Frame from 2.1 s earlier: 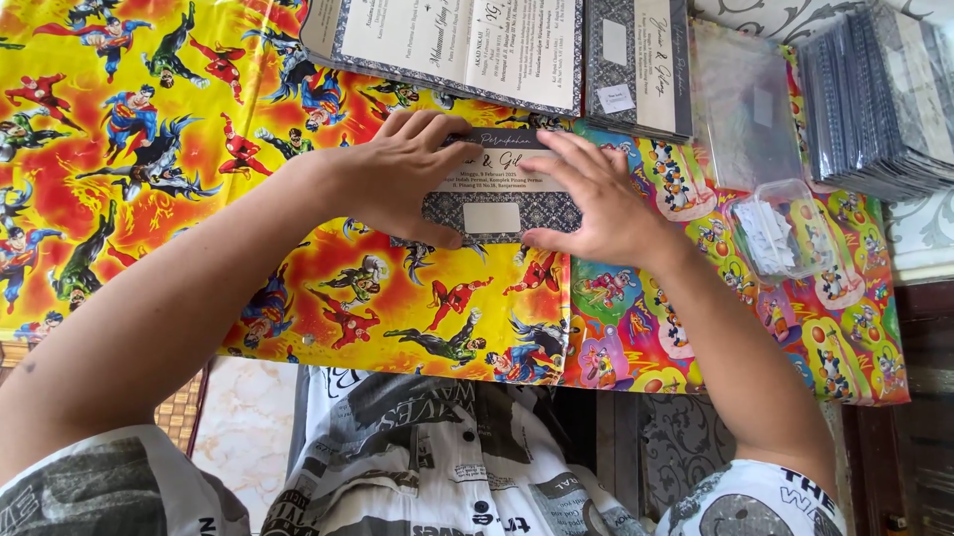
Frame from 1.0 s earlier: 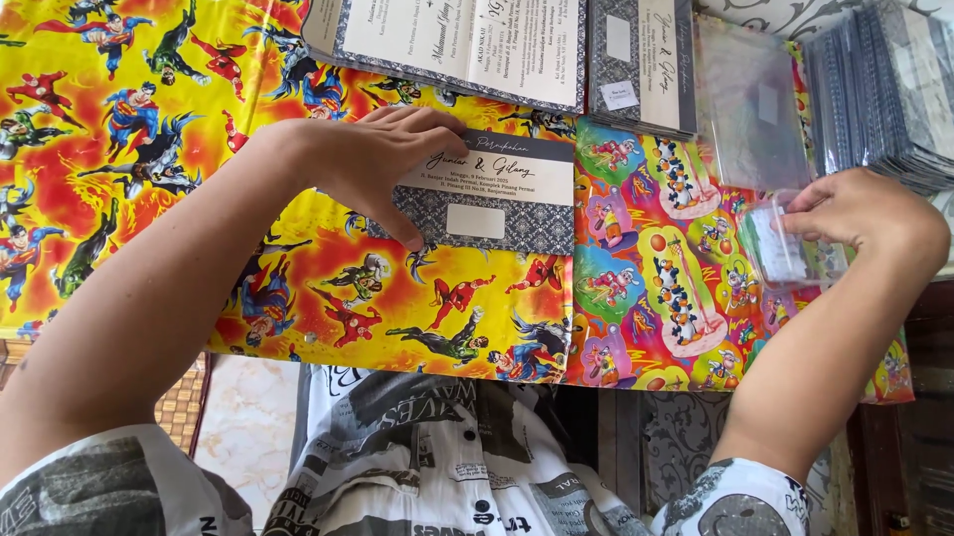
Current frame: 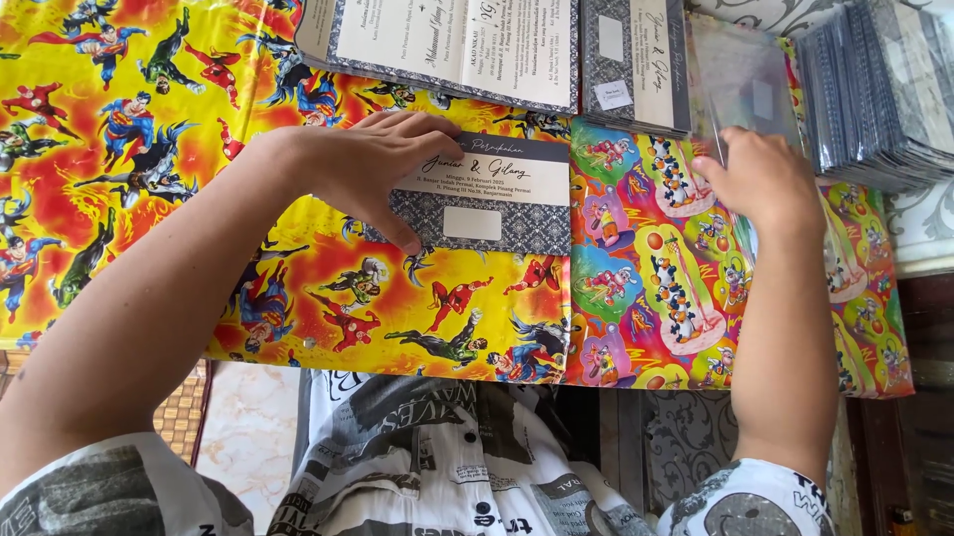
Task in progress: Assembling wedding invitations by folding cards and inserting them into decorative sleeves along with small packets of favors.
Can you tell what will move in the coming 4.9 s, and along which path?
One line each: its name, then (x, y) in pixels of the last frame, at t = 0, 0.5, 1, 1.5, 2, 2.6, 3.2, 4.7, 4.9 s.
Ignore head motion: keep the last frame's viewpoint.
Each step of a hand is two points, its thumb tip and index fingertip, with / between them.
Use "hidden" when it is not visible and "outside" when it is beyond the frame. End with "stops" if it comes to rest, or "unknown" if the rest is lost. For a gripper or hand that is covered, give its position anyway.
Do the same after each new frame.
folded navy and cream wedding invitation: (473, 191) (470, 191) (470, 191) (470, 191) (470, 191) (470, 191) (473, 190) (487, 206) (488, 206)
clear plastic sleeve: (742, 98) (741, 97) (740, 89) (500, 136) (478, 140) (478, 147) (477, 168) (499, 266) (499, 266)
left hand: (413, 257)/(464, 154) (413, 257)/(465, 152) (415, 253)/(464, 156) (435, 78)/(453, 83) (427, 80)/(409, 48) (419, 78)/(408, 66) (431, 109)/(425, 119) (458, 191)/(452, 175) (460, 175)/(453, 171)
right hand: (694, 165)/(722, 135) (741, 159)/(728, 122) (782, 96)/(770, 69) (540, 203)/(533, 202) (549, 207)/(528, 193) (532, 223)/(526, 206) (534, 268)/(529, 216) (522, 241)/(517, 193) (523, 242)/(517, 186)

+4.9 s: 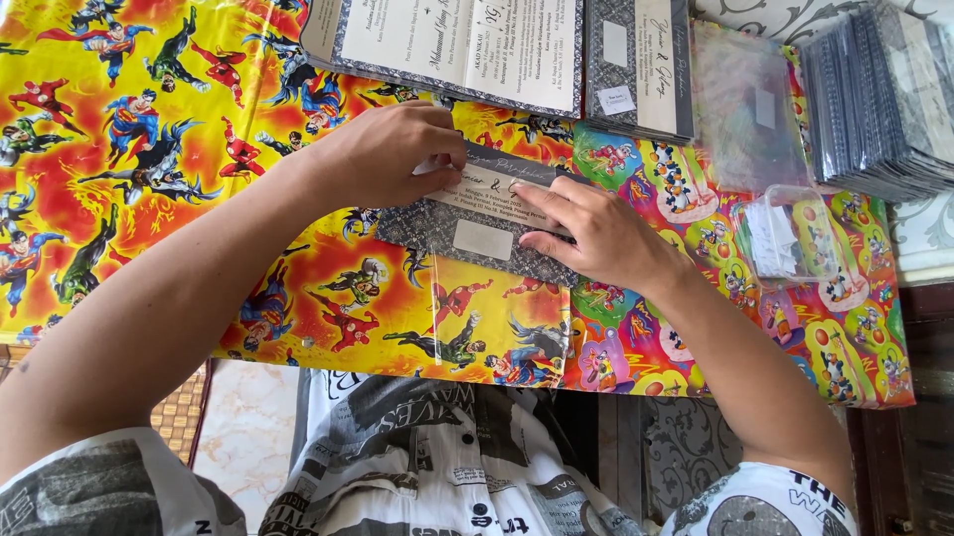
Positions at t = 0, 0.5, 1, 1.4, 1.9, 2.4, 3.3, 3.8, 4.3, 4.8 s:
clear plastic sleeve: (499, 268) (498, 268) (498, 268) (500, 266) (502, 268) (501, 268) (500, 268) (498, 272) (467, 269) (440, 256)
left hand: (461, 177)/(454, 173) (459, 160)/(452, 164) (457, 150)/(451, 160) (451, 139)/(446, 146) (442, 140)/(455, 146) (442, 143)/(457, 169) (441, 131)/(453, 144) (477, 218)/(479, 175) (457, 216)/(476, 169) (436, 209)/(481, 174)
right hand: (523, 245)/(518, 189) (524, 248)/(505, 193) (524, 249)/(504, 195) (523, 251)/(504, 199) (522, 256)/(510, 197) (525, 258)/(506, 200) (530, 264)/(513, 203) (522, 270)/(522, 187) (532, 232)/(535, 167) (528, 227)/(534, 181)

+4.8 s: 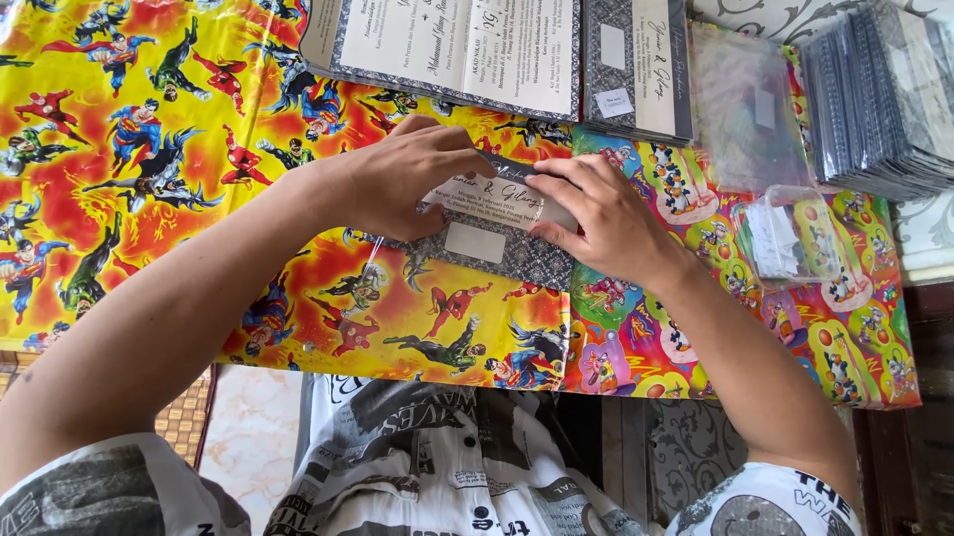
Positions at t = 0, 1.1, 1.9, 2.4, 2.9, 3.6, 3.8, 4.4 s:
folded navy and cream wedding invitation: (480, 211) (533, 195) (589, 172) (586, 168) (585, 209) (578, 245) (577, 249) (564, 226)
clear plastic sleeve: (440, 259) (432, 221) (409, 192) (407, 193) (398, 197) (391, 194) stops
left hand: (435, 213)/(480, 177) (435, 166)/(442, 189) (460, 204)/(450, 183) (470, 218)/(444, 194) (457, 234)/(457, 180) (443, 274)/(479, 190) (449, 285)/(486, 189) (456, 298)/(500, 182)
right hand: (527, 229)/(533, 184) (574, 222)/(596, 141) (685, 114)/(680, 107) (692, 114)/(686, 109) (648, 136)/(640, 134) (613, 165)/(606, 162) (611, 167)/(604, 165) (614, 155)/(609, 155)

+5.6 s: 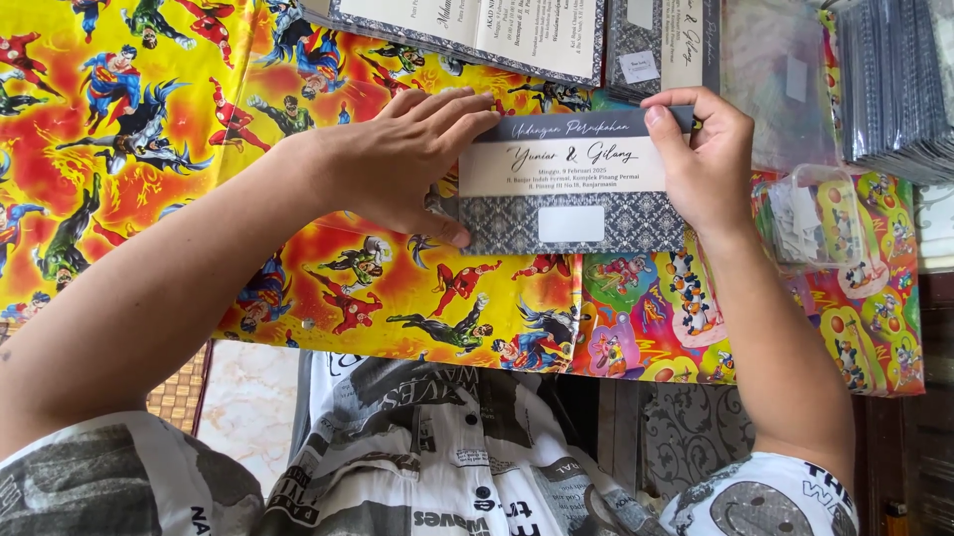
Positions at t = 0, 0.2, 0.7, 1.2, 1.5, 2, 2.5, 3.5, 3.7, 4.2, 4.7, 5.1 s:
folded navy and cream wedding invitation: (574, 180) (575, 178) (575, 175) (571, 172) (572, 168) (570, 169) (559, 170) (532, 170) (568, 142) (541, 170) (532, 178) (556, 156)
clear plastic sleeve: (373, 158) (372, 154) (370, 152) (369, 148) (373, 145) (376, 145) (382, 144) (429, 160) (462, 124) (452, 162) (452, 173) (478, 145)
left hand: (465, 246)/(497, 116) (467, 238)/(496, 112) (462, 227)/(493, 108) (471, 223)/(495, 108) (473, 220)/(495, 106) (484, 221)/(494, 113) (490, 220)/(499, 111) (526, 231)/(533, 118) (517, 189)/(528, 88) (516, 211)/(523, 107) (524, 221)/(534, 118) (522, 212)/(534, 98)
right hand: (656, 108)/(648, 105) (654, 106)/(647, 106) (657, 104)/(649, 103) (654, 106)/(646, 104) (658, 104)/(650, 101) (655, 105)/(649, 102) (647, 109)/(642, 106) (628, 109)/(620, 104) (662, 92)/(654, 86) (633, 107)/(625, 102) (618, 113)/(611, 110) (641, 100)/(635, 94)

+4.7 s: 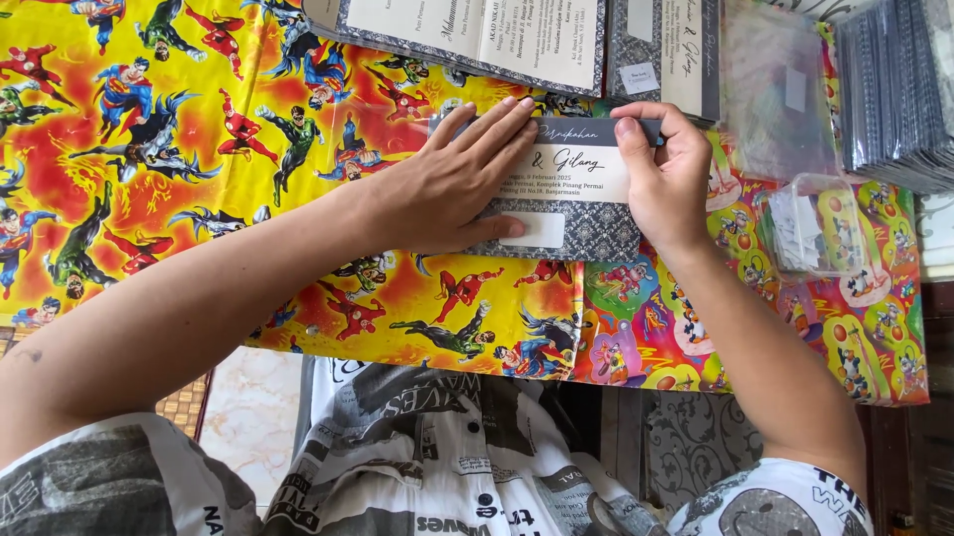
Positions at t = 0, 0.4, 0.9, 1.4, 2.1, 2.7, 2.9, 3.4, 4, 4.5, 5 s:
folded navy and cream wedding invitation: (534, 186) (557, 165) (534, 186) (539, 177) (520, 163) (495, 161) (488, 162) (492, 156) (475, 162) (451, 148) (453, 147)
clear plastic sleeve: (455, 182) (481, 154) (468, 181) (477, 172) (475, 162) (473, 160) (471, 161) (481, 156) (475, 162) (454, 149) (456, 148)
left hand: (526, 229)/(536, 128) (524, 220)/(535, 109) (529, 232)/(543, 123) (535, 241)/(554, 129) (528, 231)/(538, 121) (523, 226)/(532, 122) (524, 228)/(533, 126) (531, 219)/(539, 112) (534, 226)/(544, 121) (538, 258)/(551, 120) (531, 244)/(564, 140)
right hand: (618, 123)/(611, 120) (640, 110)/(635, 105) (621, 120)/(615, 117) (632, 114)/(625, 109) (620, 138)/(627, 109) (583, 159)/(590, 179) (577, 163)/(585, 186) (589, 153)/(588, 170) (574, 161)/(572, 181) (560, 196)/(561, 181) (570, 177)/(559, 150)

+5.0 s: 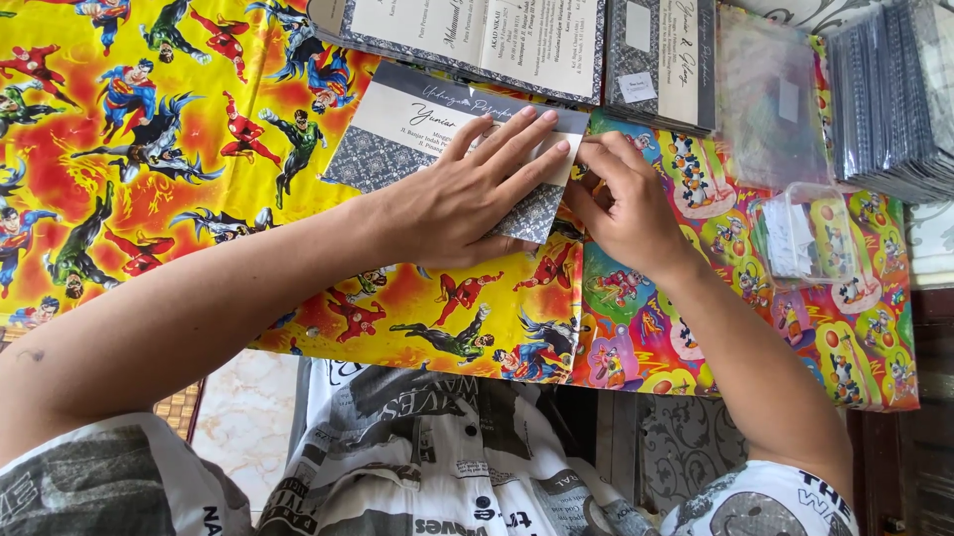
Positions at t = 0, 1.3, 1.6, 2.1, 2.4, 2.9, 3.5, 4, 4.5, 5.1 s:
folded navy and cream wedding invitation: (455, 152) (468, 151) (477, 149) (470, 153) (466, 147) stops
clear plastic sleeve: (458, 153) (473, 153) (481, 151) (473, 155) (470, 150) stops
left hand: (532, 249)/(565, 147) (504, 228)/(558, 165) (500, 224)/(562, 161) (483, 230)/(556, 181) (486, 225)/(546, 178) (512, 232)/(546, 179) (507, 234)/(544, 177) stops
right hand: (570, 183)/(559, 156) (601, 194)/(608, 186) (625, 189)/(640, 180) (564, 213)/(564, 212) (590, 214)/(591, 206) (562, 221)/(559, 219) (565, 214)/(561, 207) (569, 207)/(566, 188) (587, 193)/(583, 183) (594, 188)/(592, 173)

